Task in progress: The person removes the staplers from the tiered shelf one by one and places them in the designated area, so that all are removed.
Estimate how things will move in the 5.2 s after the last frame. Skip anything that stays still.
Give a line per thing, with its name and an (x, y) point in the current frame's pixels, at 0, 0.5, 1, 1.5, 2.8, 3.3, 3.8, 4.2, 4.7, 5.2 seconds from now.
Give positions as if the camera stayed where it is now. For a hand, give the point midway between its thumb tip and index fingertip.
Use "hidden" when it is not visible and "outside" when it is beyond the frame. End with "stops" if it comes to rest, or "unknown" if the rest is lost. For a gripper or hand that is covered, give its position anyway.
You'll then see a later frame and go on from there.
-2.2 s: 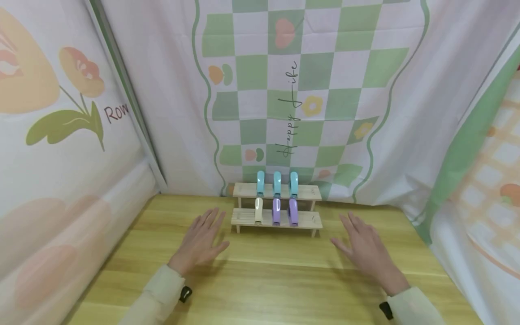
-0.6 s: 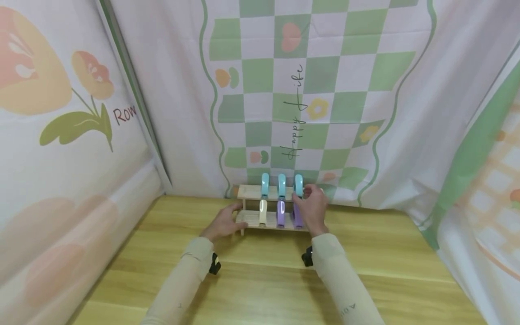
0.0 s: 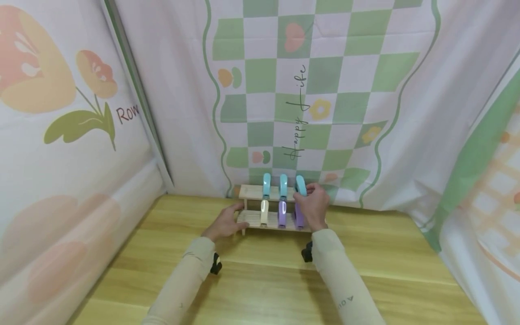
light blue stapler: (301, 185) (312, 188) (335, 192) (353, 205) (348, 220) stops
light blue stapler: (284, 185) (284, 185) (284, 185) (284, 185) (284, 185) (284, 185) (284, 185) (284, 183) (284, 183) (298, 184)
right hand: (311, 191) (323, 193) (347, 197) (365, 211) (360, 226) (346, 204) (307, 185) (293, 181) (293, 184) (309, 186)

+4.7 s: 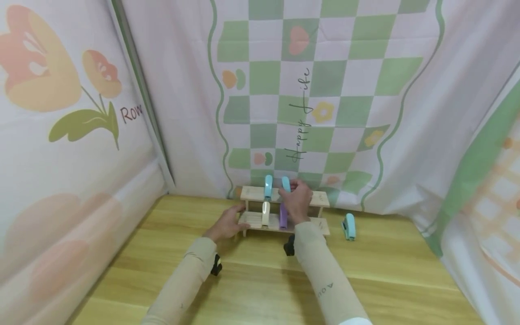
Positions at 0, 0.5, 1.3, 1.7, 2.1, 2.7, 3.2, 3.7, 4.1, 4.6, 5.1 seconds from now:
light blue stapler: (286, 185) (300, 186) (365, 205) (380, 216) (377, 223) (374, 228) stops
right hand: (295, 186) (311, 188) (376, 206) (391, 215) (389, 223) (387, 226) (384, 211) (332, 185) (287, 182) (278, 185) (287, 186)

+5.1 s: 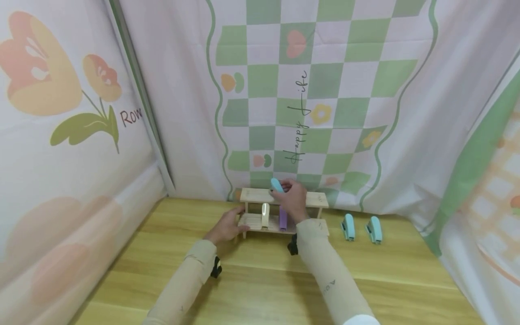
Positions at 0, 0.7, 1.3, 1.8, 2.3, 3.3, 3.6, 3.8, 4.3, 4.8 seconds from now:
light blue stapler: (276, 186) (326, 191) (388, 204) (402, 217) (399, 229) stops
right hand: (286, 188) (339, 191) (399, 205) (413, 219) (411, 230) (382, 218) (348, 217) (333, 216) (312, 215) (311, 216)

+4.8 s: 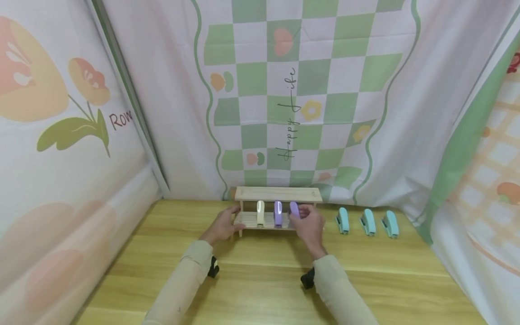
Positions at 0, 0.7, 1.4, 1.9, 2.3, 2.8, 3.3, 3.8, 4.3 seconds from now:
purple stapler: (294, 211) (325, 224) (351, 243) (351, 246) stops
right hand: (305, 212) (336, 225) (364, 241) (364, 243) (366, 239) (341, 224) (300, 215) (287, 210) (289, 213)

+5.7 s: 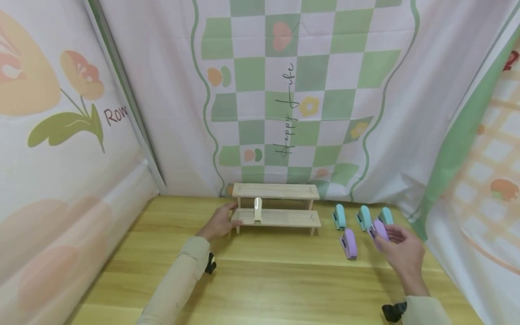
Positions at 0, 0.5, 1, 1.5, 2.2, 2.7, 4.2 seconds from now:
purple stapler: (379, 232) (376, 243) stops
cream stapler: (258, 209) (258, 209) (258, 209) (258, 209) (258, 207) (258, 207) (404, 233)
right hand: (390, 232) (389, 238) (390, 237) (328, 215) (268, 206) (268, 206) (415, 233)

